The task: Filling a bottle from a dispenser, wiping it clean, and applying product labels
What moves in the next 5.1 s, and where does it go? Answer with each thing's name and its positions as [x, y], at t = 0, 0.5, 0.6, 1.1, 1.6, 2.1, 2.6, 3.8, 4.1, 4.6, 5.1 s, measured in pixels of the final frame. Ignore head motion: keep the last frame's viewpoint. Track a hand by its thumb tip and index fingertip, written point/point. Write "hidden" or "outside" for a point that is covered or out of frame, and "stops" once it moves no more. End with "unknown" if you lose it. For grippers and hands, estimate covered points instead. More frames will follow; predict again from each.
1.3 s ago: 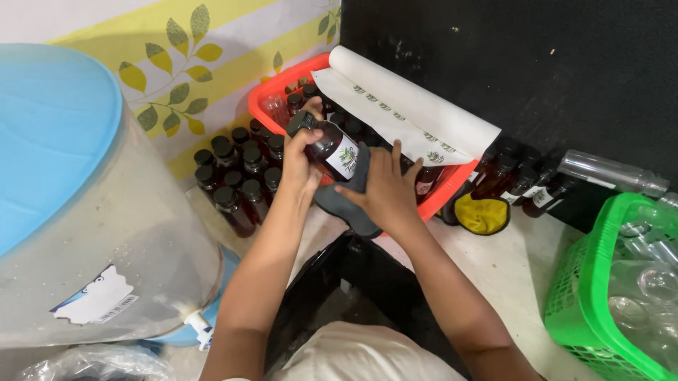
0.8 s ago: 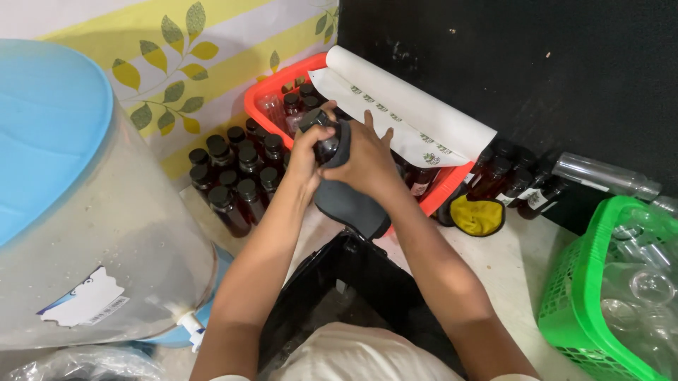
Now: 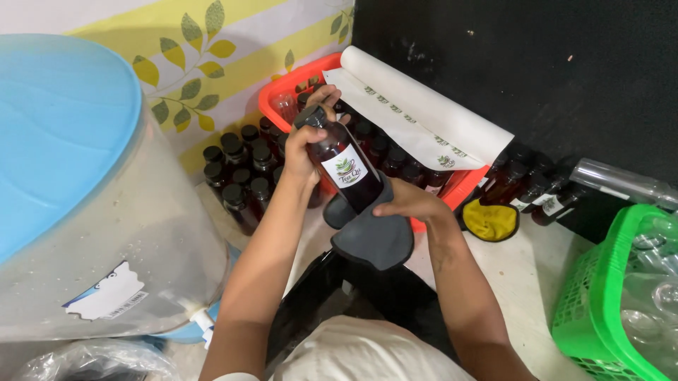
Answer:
labeled bottle of dark tea with black cap: [341, 162] [349, 145] [346, 147] [335, 164] [341, 152] [350, 149] [341, 157] [333, 158] [337, 145] [331, 145] [337, 142]
dark gray wiping cloth: [371, 228] [369, 202] [367, 200] [372, 219] [373, 217] [369, 202] [366, 211] [360, 211] [359, 201] [367, 202] [365, 197]
left hand: [323, 134]/[333, 121] [357, 140]/[357, 118] [354, 145]/[353, 125] [318, 143]/[326, 112] [344, 115]/[332, 95] [366, 140]/[363, 121] [344, 126]/[339, 120] [331, 130]/[317, 109] [344, 126]/[342, 117] [321, 117]/[313, 105] [339, 120]/[330, 108]
right hand: [367, 213]/[359, 186] [348, 183]/[366, 133] [337, 184]/[358, 134] [358, 215]/[352, 184] [354, 204]/[384, 155] [333, 178]/[349, 134] [355, 193]/[350, 170] [339, 202]/[362, 159] [339, 176]/[357, 131] [336, 187]/[365, 145] [338, 182]/[364, 137]

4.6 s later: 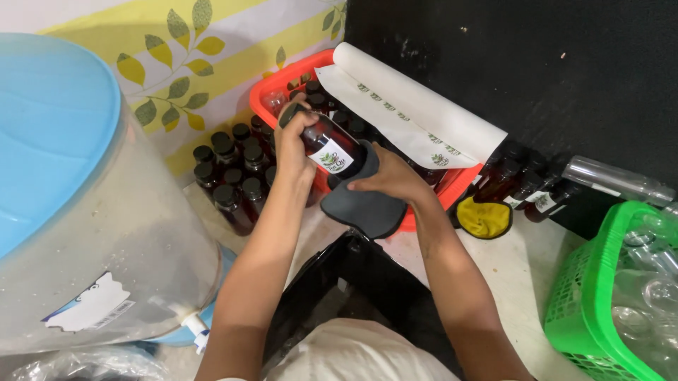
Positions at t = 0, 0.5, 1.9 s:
labeled bottle of dark tea with black cap: [326, 144] [333, 142] [339, 138]
dark gray wiping cloth: [363, 202] [362, 197] [353, 190]
left hand: [316, 116]/[308, 103] [334, 119]/[326, 106] [353, 118]/[347, 115]
right hand: [333, 188]/[362, 144] [334, 182]/[360, 136] [331, 166]/[345, 117]

